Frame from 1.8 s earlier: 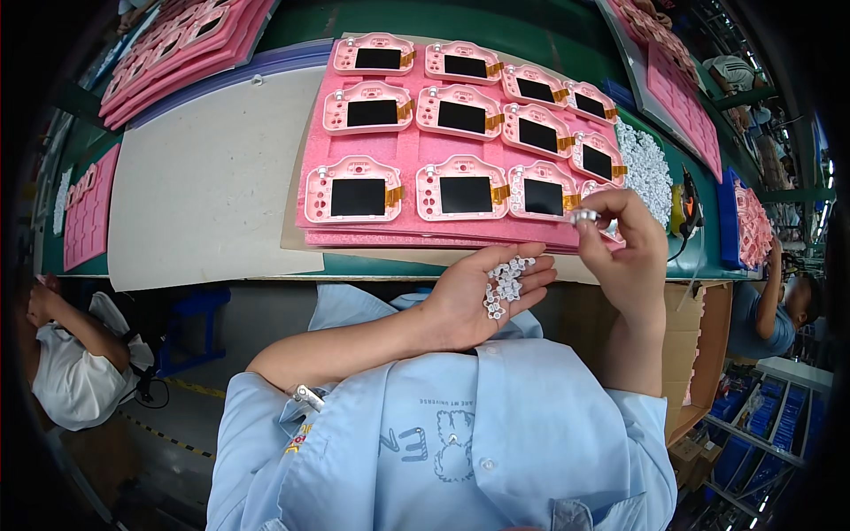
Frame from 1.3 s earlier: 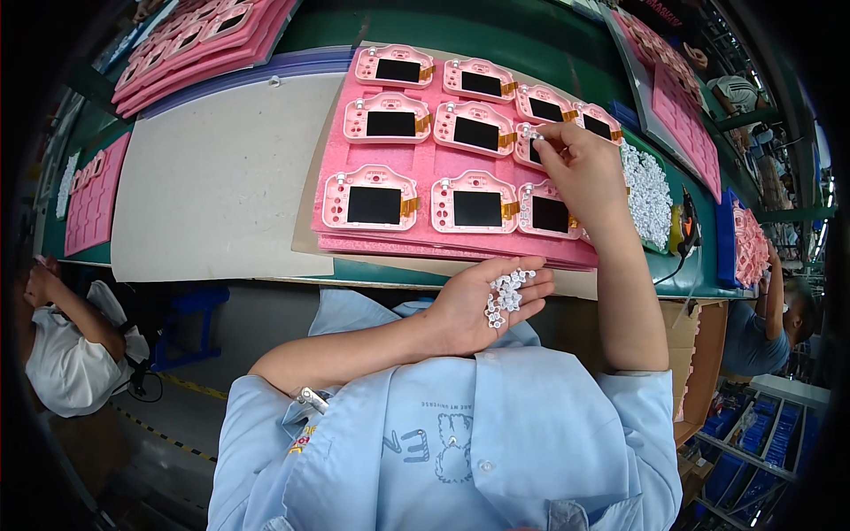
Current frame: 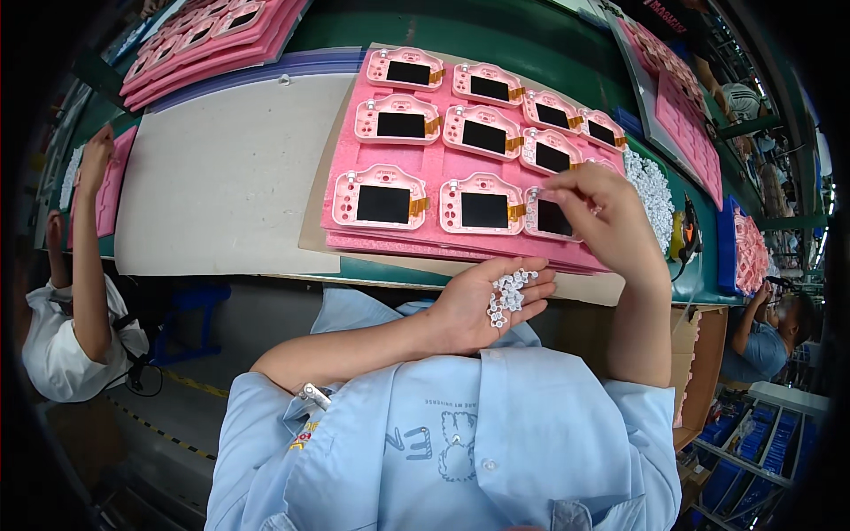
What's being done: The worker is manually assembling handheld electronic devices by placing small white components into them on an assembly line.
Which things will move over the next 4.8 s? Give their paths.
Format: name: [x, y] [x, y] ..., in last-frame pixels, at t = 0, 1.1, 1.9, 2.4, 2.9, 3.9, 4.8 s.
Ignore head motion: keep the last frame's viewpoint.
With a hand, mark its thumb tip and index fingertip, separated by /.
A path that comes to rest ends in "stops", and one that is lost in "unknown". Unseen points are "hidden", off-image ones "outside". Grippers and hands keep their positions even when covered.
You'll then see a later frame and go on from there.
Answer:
handful of white plastic buttons: [507, 296] [508, 296] [510, 298] hidden hidden [506, 295] [500, 280]
white plastic button piece: hidden [542, 273] [550, 90] [538, 96] stops
right hand: [563, 201]/[552, 192] [552, 281]/[541, 264] [571, 100]/[566, 93] [552, 99]/[547, 92] [556, 96]/[554, 90] [520, 301]/[519, 273] [522, 296]/[517, 282]

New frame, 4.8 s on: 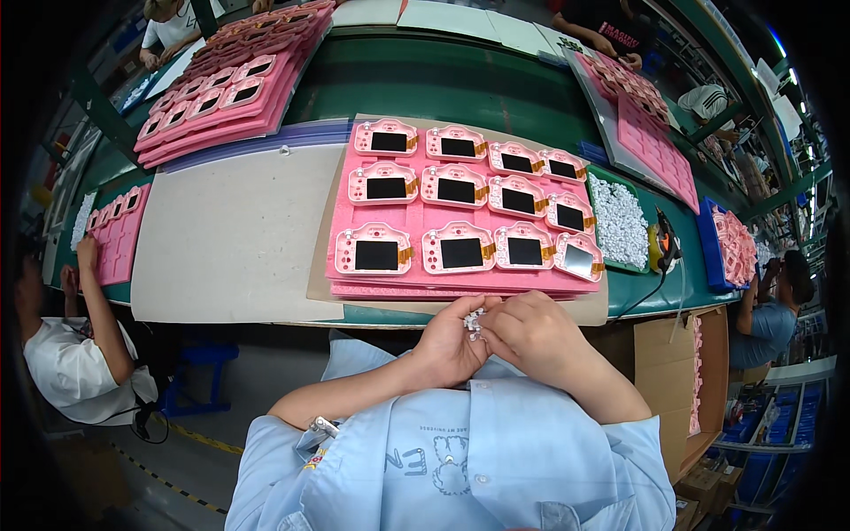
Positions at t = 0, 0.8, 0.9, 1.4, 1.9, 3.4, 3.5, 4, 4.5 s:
handful of white plastic buttons: [474, 323] [460, 332] [461, 334] [457, 333] [459, 334] [454, 349] [456, 353] [445, 345] [442, 344]
white plastic button piece: hidden [471, 185] [449, 184] [435, 197] stops
white plastic button piece: hidden hidden hidden hidden hidden [461, 259] [457, 259] [442, 260] [440, 266]
left hand: [482, 297]/[496, 301] [464, 302]/[479, 305] [463, 304]/[478, 307] [459, 305]/[474, 308] [463, 306]/[481, 306] [451, 320]/[474, 318] [451, 324]/[473, 320] [440, 319]/[460, 316] [439, 317]/[463, 313]
right hand: [492, 333]/[485, 322] [475, 190]/[474, 184] [459, 190]/[459, 183] [435, 201]/[434, 193] [473, 339]/[462, 324] [468, 286]/[465, 272] [464, 276]/[459, 264] [450, 272]/[448, 262] [458, 317]/[453, 300]

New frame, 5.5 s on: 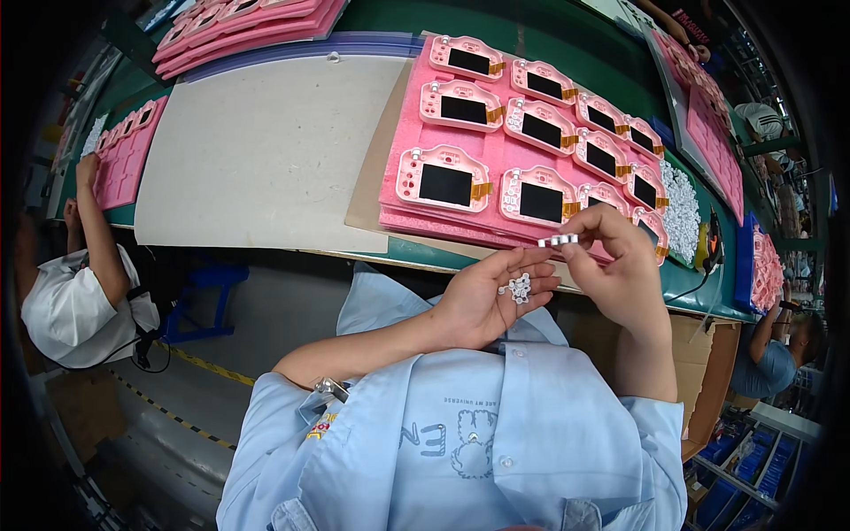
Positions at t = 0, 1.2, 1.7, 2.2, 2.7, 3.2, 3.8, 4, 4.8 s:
handful of white plastic buttons: [518, 288] hidden [514, 285] [517, 288] [529, 284] [513, 288] [498, 290] [499, 289] [509, 287]
white plastic button piece: [558, 240] [519, 76] [525, 73] [525, 73] [525, 73] hidden hidden hidden hidden
white plastic button piece: hidden hidden hidden hidden [534, 256] [507, 127] [430, 107] stops
right hand: [566, 244]/[560, 232] [534, 77]/[533, 78] [558, 116]/[549, 110] [528, 296]/[525, 274] [548, 273]/[541, 255] [520, 131]/[511, 120] [437, 104]/[434, 95] [439, 112]/[431, 107] [519, 295]/[514, 277]

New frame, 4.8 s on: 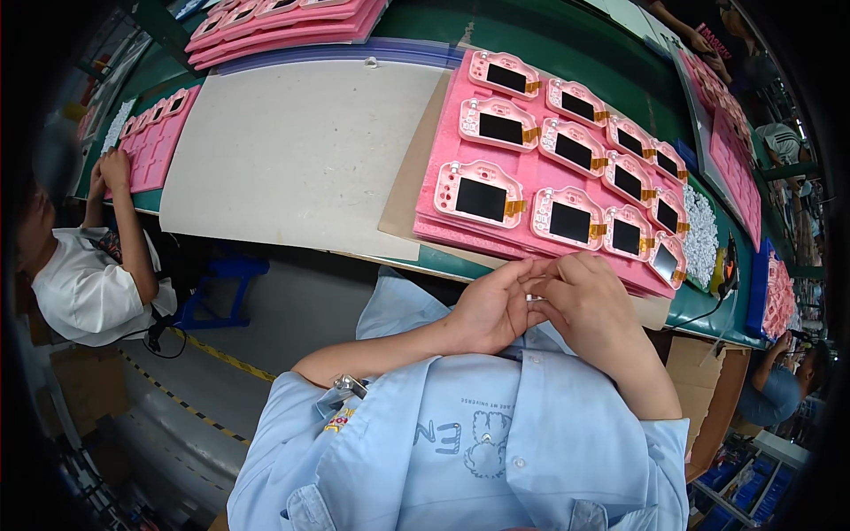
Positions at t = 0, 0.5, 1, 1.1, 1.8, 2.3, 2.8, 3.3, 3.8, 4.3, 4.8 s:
white plastic button piece: hidden [564, 252] [486, 179] [478, 175] [460, 183] [457, 184] [451, 196] [450, 188] [450, 188] hidden hidden
left hand: [532, 264]/[561, 269] [497, 263]/[524, 266] [444, 221]/[429, 166] [449, 222]/[431, 162] [454, 229]/[426, 161] [455, 231]/[427, 164] [452, 230]/[428, 167] [451, 233]/[432, 165] [442, 207]/[441, 177] [593, 235]/[617, 241] [608, 228]/[628, 233]
right hand: [543, 305]/[539, 288] [551, 263]/[540, 239] [484, 191]/[478, 167] [478, 184]/[473, 160] [458, 189]/[452, 174] [463, 195]/[457, 180] [454, 206]/[451, 195] [498, 235]/[484, 215] [729, 254]/[732, 239] [711, 221]/[721, 219] [729, 210]/[726, 216]

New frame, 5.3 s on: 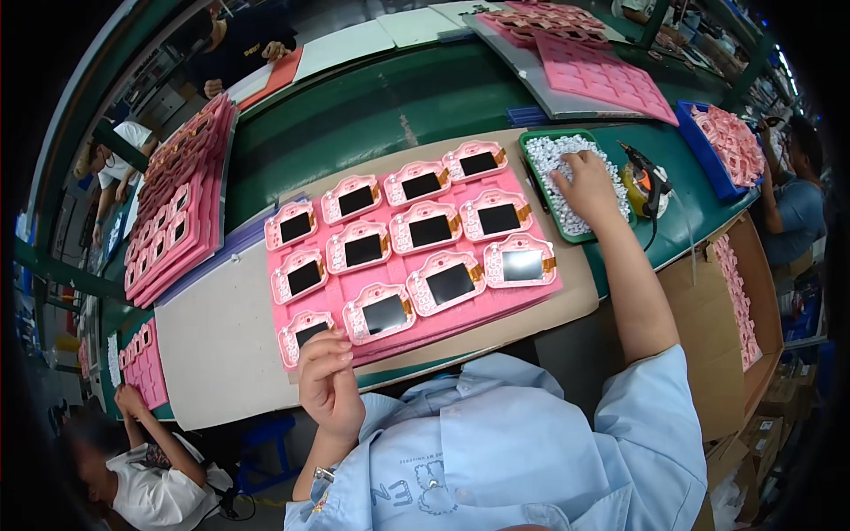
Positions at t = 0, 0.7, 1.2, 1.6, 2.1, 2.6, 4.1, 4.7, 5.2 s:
handful of small white components: hidden hidden hidden hidden hidden hidden [322, 375] [319, 382] [313, 392]
left hand: [347, 361]/[348, 360] [364, 349]/[366, 347] [363, 339]/[364, 335] [370, 318]/[377, 303] [369, 271]/[402, 255] [355, 293]/[369, 279] [301, 355]/[307, 341] [298, 360]/[304, 345] [297, 370]/[300, 361]
right hand: [557, 173]/[569, 160] [569, 144]/[580, 154] [581, 126]/[587, 148] [596, 96]/[598, 124] [360, 320]/[378, 316] [319, 329]/[324, 321] [318, 375]/[305, 365] [318, 380]/[295, 369] [320, 394]/[307, 386]

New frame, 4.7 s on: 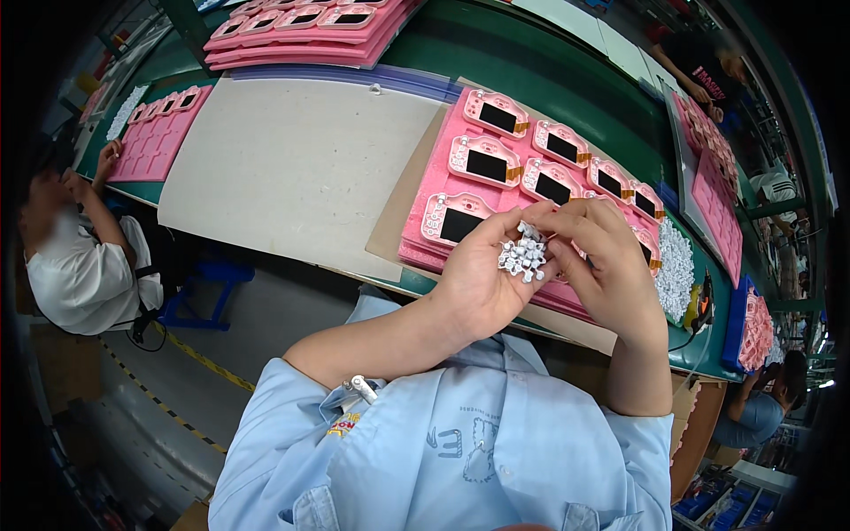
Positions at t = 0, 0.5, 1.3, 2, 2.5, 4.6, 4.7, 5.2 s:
handful of small white components: [523, 252] [511, 257] [421, 235] [395, 227] [431, 228] [462, 219] [462, 207] [563, 259]
small white component: hidden [529, 257] [494, 101] hidden hidden hidden hidden hidden
small white component: hidden hidden hidden hidden hidden [669, 188] [686, 215] hidden
left hand: [517, 214]/[550, 207] [509, 222]/[537, 218] [410, 200]/[439, 188] [377, 192]/[401, 181] [415, 184]/[444, 174] [464, 184]/[488, 176] [463, 172]/[486, 166] [574, 217]/[594, 223]
right hand: [554, 250]/[544, 221] [535, 266]/[531, 248] [506, 104]/[509, 107] [491, 111]/[491, 106] [525, 197]/[514, 183] [667, 195]/[665, 188] [683, 220]/[683, 210] [595, 270]/[599, 242]

